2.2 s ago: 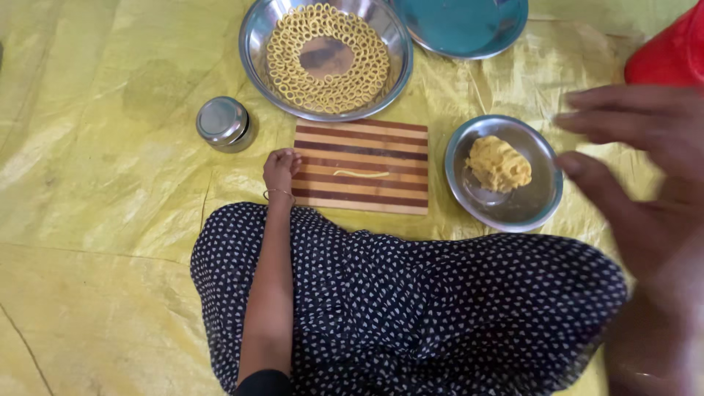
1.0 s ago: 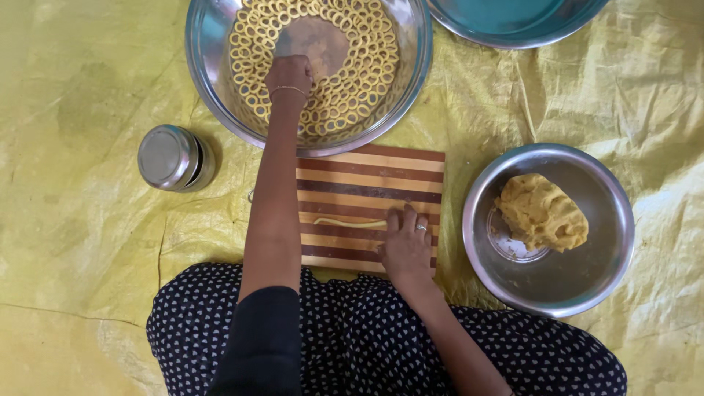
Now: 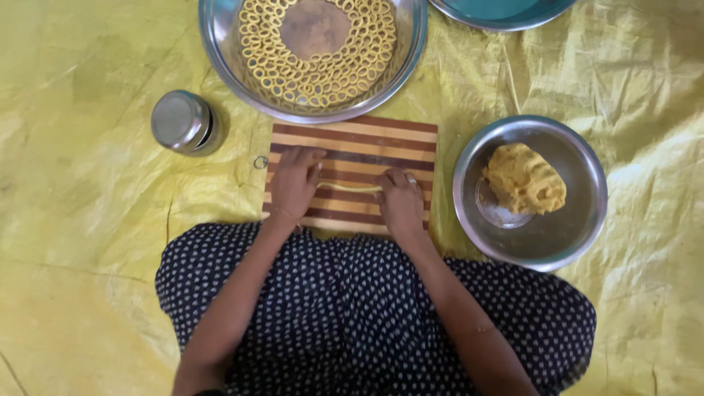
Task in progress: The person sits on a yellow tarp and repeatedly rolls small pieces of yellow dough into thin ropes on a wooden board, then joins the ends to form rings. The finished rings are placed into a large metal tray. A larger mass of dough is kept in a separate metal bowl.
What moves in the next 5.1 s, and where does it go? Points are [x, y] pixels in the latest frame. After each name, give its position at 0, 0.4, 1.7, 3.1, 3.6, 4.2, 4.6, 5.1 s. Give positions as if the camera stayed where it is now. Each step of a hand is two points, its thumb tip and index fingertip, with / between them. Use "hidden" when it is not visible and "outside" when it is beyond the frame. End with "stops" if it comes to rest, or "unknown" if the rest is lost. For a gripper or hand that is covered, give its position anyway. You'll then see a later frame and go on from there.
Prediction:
thin yellow dough rope: [351, 188] [360, 193] [362, 202] [377, 195] [371, 225] [361, 204] [347, 227] [352, 204]
left hand: [318, 161]/[318, 152] [308, 187]/[309, 180] [366, 186]/[341, 150] [387, 151]/[360, 120] [375, 210]/[351, 176] [366, 155]/[338, 124] [380, 218]/[362, 180] [401, 155]/[374, 122]
right hand: [381, 195]/[381, 182] [392, 204]/[387, 186] [394, 189]/[397, 180] [395, 191]/[397, 180] [393, 190]/[395, 182] [393, 192]/[394, 183] [391, 189]/[391, 182] [404, 186]/[405, 173]

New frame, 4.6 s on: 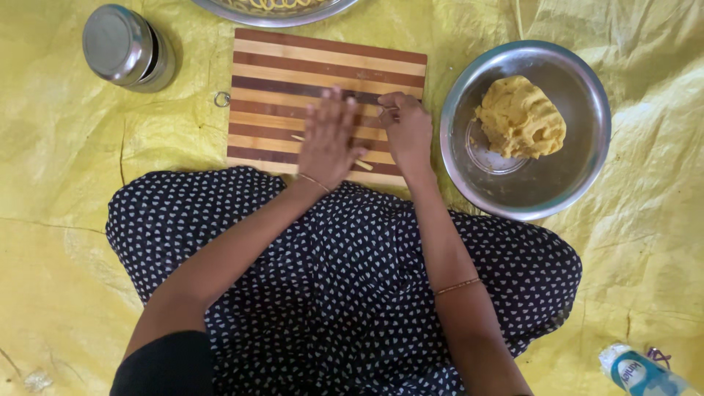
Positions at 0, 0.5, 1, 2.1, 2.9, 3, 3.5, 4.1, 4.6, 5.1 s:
thin yellow dough rope: [332, 152] [338, 124] [328, 148] [336, 125] [334, 133] [336, 123] [331, 157] [347, 111] [329, 145] [336, 120]
left hand: [369, 144]/[349, 97] [397, 66]/[366, 21] [379, 140]/[364, 91] [396, 68]/[367, 21] [388, 84]/[357, 42] [391, 64]/[360, 22] [344, 167]/[330, 120] [366, 68]/[332, 27] [378, 152]/[363, 103] [389, 78]/[360, 33]
right hand: [382, 110]/[384, 100] [398, 106]/[400, 89] [387, 106]/[390, 96] [390, 109]/[393, 97] [394, 108]/[397, 94] [394, 107]/[397, 92] [397, 106]/[398, 92] [393, 106]/[395, 93] [393, 105]/[397, 92] [400, 102]/[404, 87]

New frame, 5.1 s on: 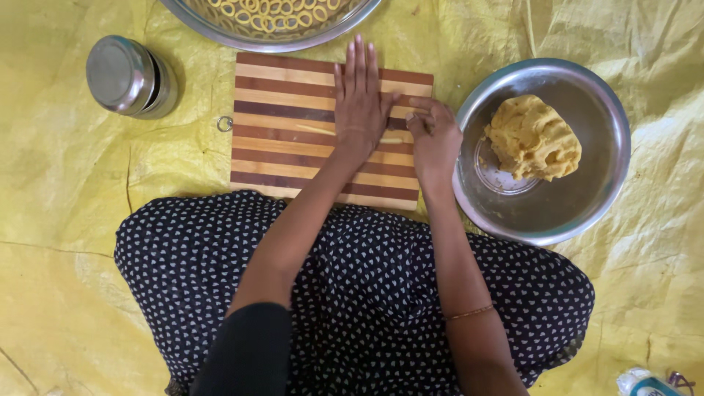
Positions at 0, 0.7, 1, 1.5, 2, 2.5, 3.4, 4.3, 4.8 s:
thin yellow dough rope: [345, 134] [347, 133] [345, 148] [353, 157] [350, 159] [356, 140] [357, 138] [360, 140] [351, 170]
left hand: [400, 90]/[369, 44] [418, 98]/[396, 46] [412, 127]/[389, 79] [419, 149]/[414, 113] [414, 155]/[405, 111] [423, 103]/[413, 58] [423, 103]/[410, 53] [426, 103]/[413, 58] [414, 173]/[407, 128]
right hand: [411, 117]/[416, 101] [413, 117]/[416, 102] [415, 117]/[416, 102] [425, 114]/[427, 99] [424, 111]/[425, 98] [428, 115]/[429, 95] [432, 114]/[428, 95] [431, 117]/[427, 97] [432, 116]/[429, 101]

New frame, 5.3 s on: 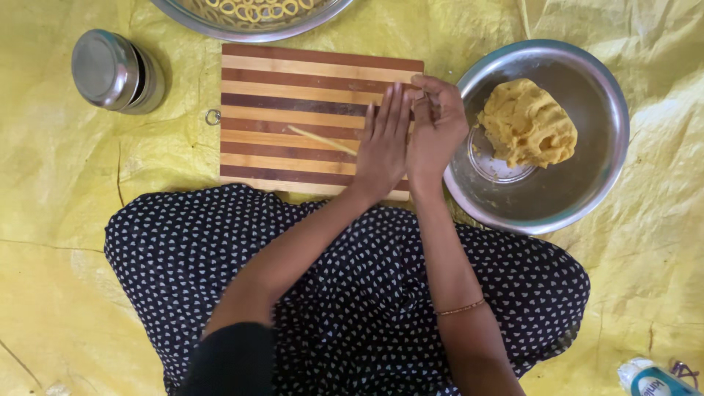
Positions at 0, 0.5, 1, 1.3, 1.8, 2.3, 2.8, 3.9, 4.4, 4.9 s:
thin yellow dough rope: [348, 150] [352, 132] [348, 160] [352, 154] [351, 164] [352, 150] [348, 181] [354, 184] stops
left hand: [406, 136]/[405, 91] [422, 95]/[405, 52] [385, 146]/[359, 95] [382, 124]/[357, 74] [382, 148]/[362, 96] [353, 77]/[319, 30] [351, 156]/[331, 102] [241, 159]/[220, 141] [295, 221]/[288, 210] outside
right hand: [421, 98]/[417, 81] [423, 102]/[418, 77] [424, 102]/[420, 83] [419, 103]/[416, 84] [419, 104]/[414, 89] [415, 104]/[411, 89] [416, 107]/[410, 94] [420, 131]/[414, 121] [420, 210]/[415, 200] [380, 233]/[376, 227]

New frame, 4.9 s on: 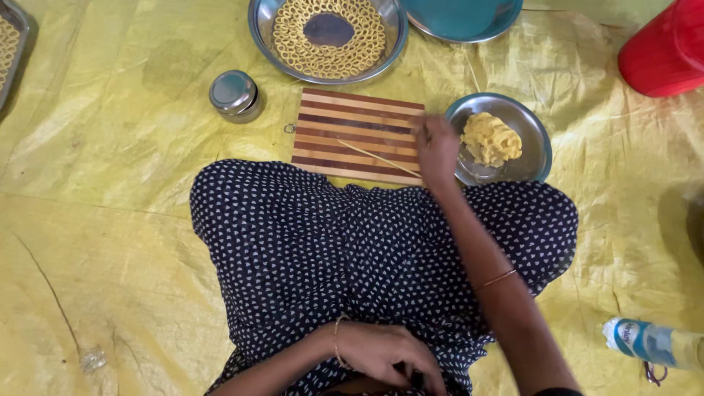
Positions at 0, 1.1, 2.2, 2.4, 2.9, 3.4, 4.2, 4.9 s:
thin yellow dough rope: [380, 158] [380, 158] [380, 158] [380, 158] [385, 152] [382, 148] [394, 154] [402, 158]
right hand: [419, 127]/[417, 122] outside [441, 111]/[438, 103] [397, 139]/[394, 133] [362, 142]/[365, 140] [364, 143]/[366, 139] [360, 151]/[362, 143] [354, 155]/[356, 150]

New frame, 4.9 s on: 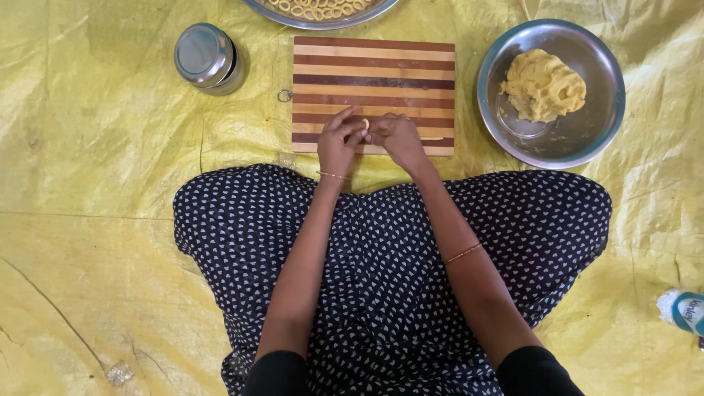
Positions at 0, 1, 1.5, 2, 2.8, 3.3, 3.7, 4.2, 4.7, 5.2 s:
right hand: [365, 139]/[368, 131] [373, 136]/[372, 129] [376, 135]/[373, 129] [375, 135]/[372, 129] [365, 119]/[362, 114] [371, 121]/[369, 114] stops

